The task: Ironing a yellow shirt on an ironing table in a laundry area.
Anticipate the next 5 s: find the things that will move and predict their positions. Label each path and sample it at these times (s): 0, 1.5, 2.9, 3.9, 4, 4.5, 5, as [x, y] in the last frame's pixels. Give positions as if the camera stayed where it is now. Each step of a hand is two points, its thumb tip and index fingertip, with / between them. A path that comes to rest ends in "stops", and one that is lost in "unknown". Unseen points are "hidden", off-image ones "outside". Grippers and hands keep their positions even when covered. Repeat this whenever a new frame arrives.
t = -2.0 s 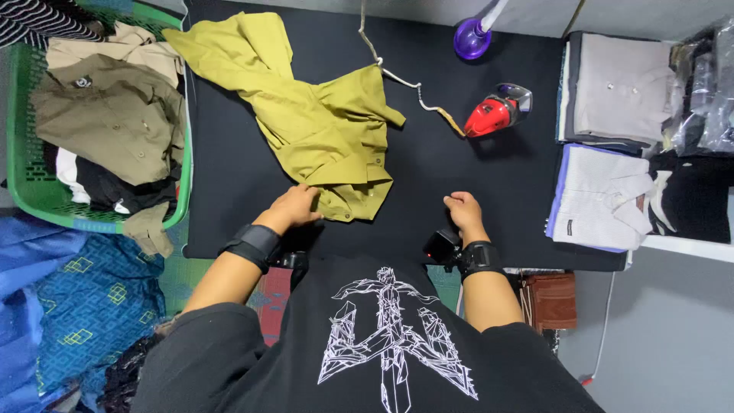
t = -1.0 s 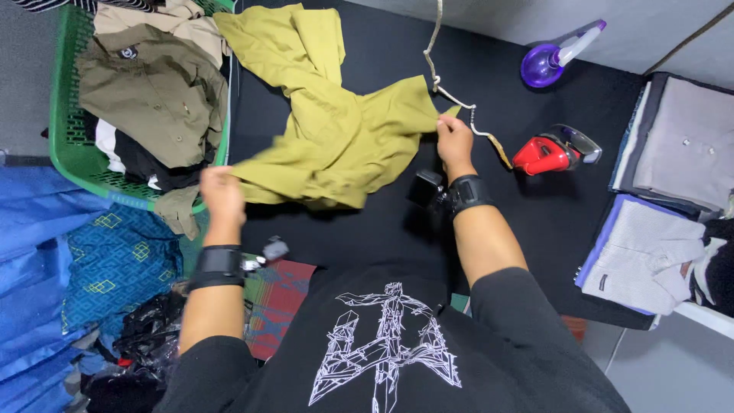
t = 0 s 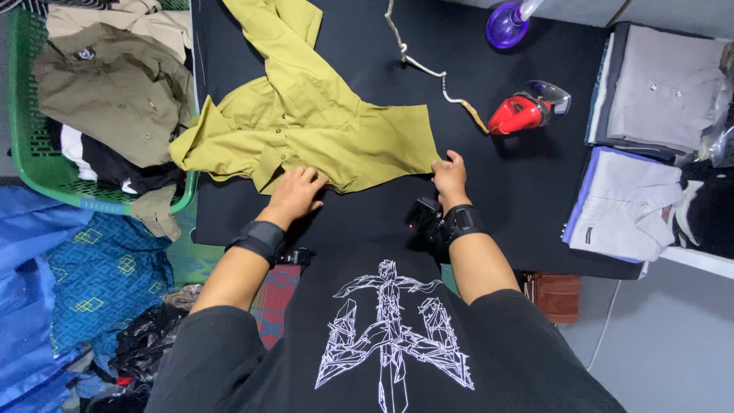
yellow button-up shirt: [292, 115] [315, 125] [310, 88] [285, 104] [285, 105] [283, 100] [271, 99]
left hand: [319, 204]/[324, 180] [336, 65]/[335, 42] [260, 4]/[257, 7] [330, 197]/[339, 189] [328, 199]/[336, 194] [351, 171]/[352, 163] [354, 124]/[352, 119]
right hand: [434, 162]/[448, 151] [432, 172]/[437, 165] [426, 174]/[433, 175] [432, 173]/[441, 164] [432, 174]/[440, 165] [415, 152]/[418, 139] [409, 137]/[420, 131]

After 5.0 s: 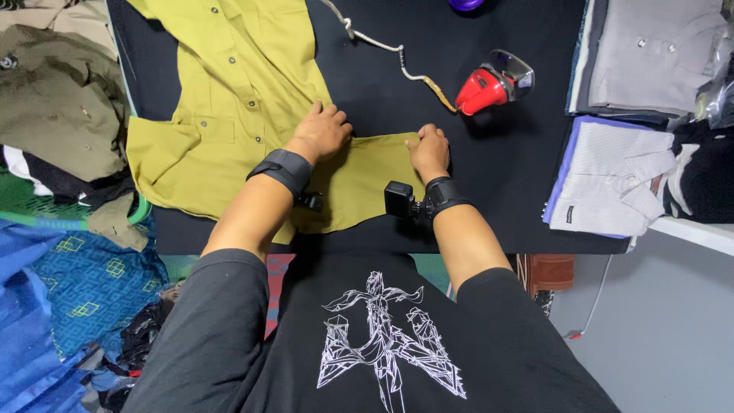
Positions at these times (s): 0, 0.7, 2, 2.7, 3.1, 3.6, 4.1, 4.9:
left hand: [348, 138]/[345, 131] [360, 133]/[350, 136] [355, 163]/[356, 156] [344, 221]/[354, 201] [347, 214]/[350, 205] [349, 212]/[350, 206] [346, 216]/[352, 209] [355, 166]/[359, 142]
right hand: [408, 143]/[421, 135] [411, 138]/[421, 127] [413, 169]/[422, 160] [414, 161]/[416, 158] [413, 161]/[415, 156] [423, 161]/[428, 157] [426, 188]/[433, 172] [387, 208]/[386, 150]

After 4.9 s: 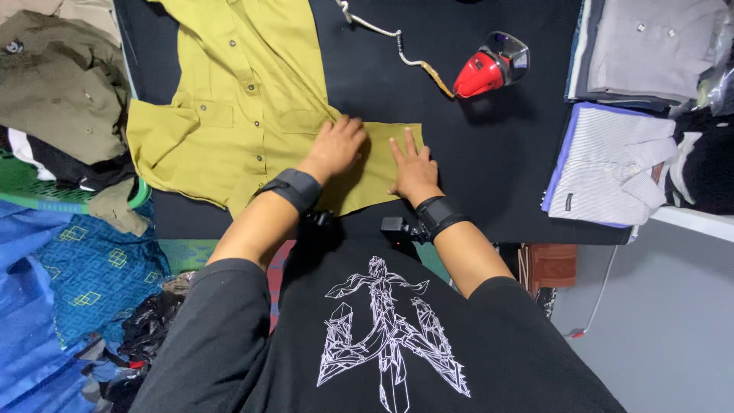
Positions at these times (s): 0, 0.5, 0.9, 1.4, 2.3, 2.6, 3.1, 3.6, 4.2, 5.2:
left hand: [359, 154]/[363, 130] [355, 125]/[347, 119] [354, 122]/[347, 117] [356, 163]/[363, 130] [336, 215]/[375, 196] [330, 217]/[366, 199] [335, 208]/[363, 187] [332, 204]/[359, 194] [332, 199]/[343, 196] [344, 117]/[347, 100]
right hand: [392, 197]/[391, 138] [400, 201]/[406, 134] [401, 200]/[406, 135] [383, 180]/[377, 137] [386, 179]/[389, 137] [403, 190]/[413, 138] [416, 165]/[427, 153] [421, 159]/[430, 152] [439, 165]/[441, 158] [401, 183]/[417, 139]

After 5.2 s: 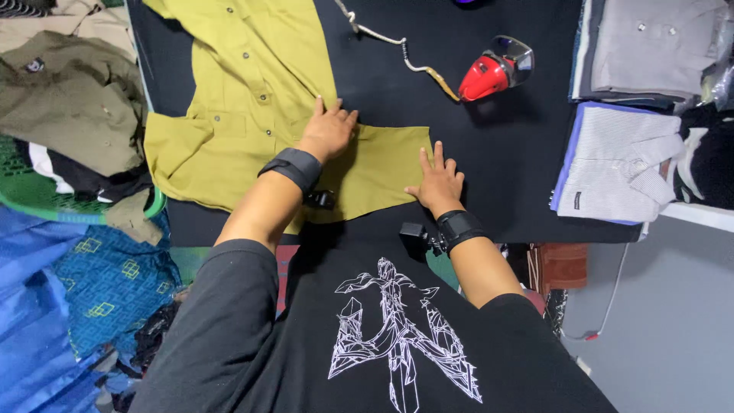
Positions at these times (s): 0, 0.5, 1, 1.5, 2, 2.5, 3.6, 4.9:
red clothes iron: [494, 71] [494, 71] [494, 71] [494, 71] [494, 71] [494, 71] [437, 172] [438, 187]
left hand: [351, 129]/[353, 111] [366, 168]/[375, 147] [359, 186]/[364, 128] [348, 224]/[386, 194] [346, 232]/[374, 202] [345, 193]/[345, 179] [306, 192]/[291, 165] [318, 191]/[302, 162]
right hand: [408, 193]/[423, 149] [410, 201]/[429, 148] [400, 199]/[414, 134] [422, 199]/[436, 134] [417, 201]/[417, 163] [452, 149]/[466, 128] [446, 157]/[440, 153] [448, 166]/[446, 157]

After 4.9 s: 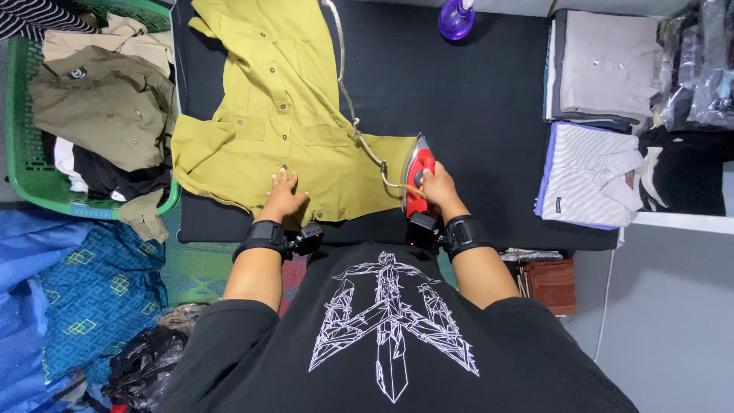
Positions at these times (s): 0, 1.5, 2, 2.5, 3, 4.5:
red clothes iron: [419, 177] [418, 172] [417, 197] [406, 167] [399, 180] [385, 173]
right hand: [426, 167]/[424, 162] [425, 164]/[422, 156] [420, 192]/[417, 186] [412, 159]/[408, 156] [402, 173]/[398, 173] [388, 167]/[391, 163]

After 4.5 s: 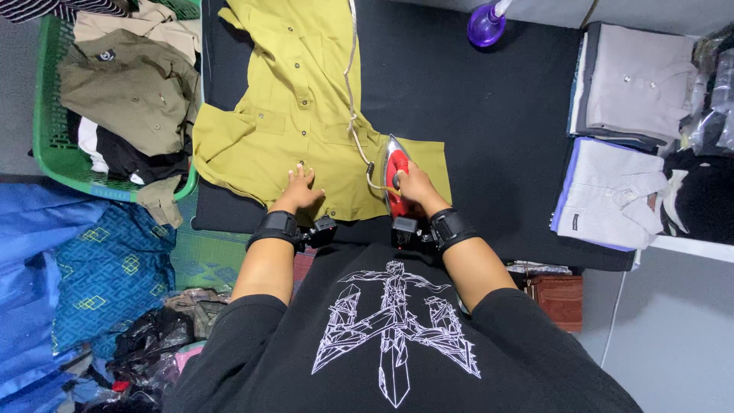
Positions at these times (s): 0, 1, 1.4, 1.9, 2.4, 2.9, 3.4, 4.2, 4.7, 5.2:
red clothes iron: [397, 177] [383, 191] [383, 197] [388, 183] [399, 173] [399, 161] [397, 181] [410, 170] [427, 177] [432, 163]
right hand: [401, 171]/[404, 167] [385, 186]/[393, 185] [383, 192]/[386, 191] [389, 178]/[392, 179] [402, 166]/[407, 154] [399, 153]/[408, 139] [400, 173]/[408, 161] [412, 162]/[420, 154] [431, 169]/[440, 165] [439, 154]/[447, 151]

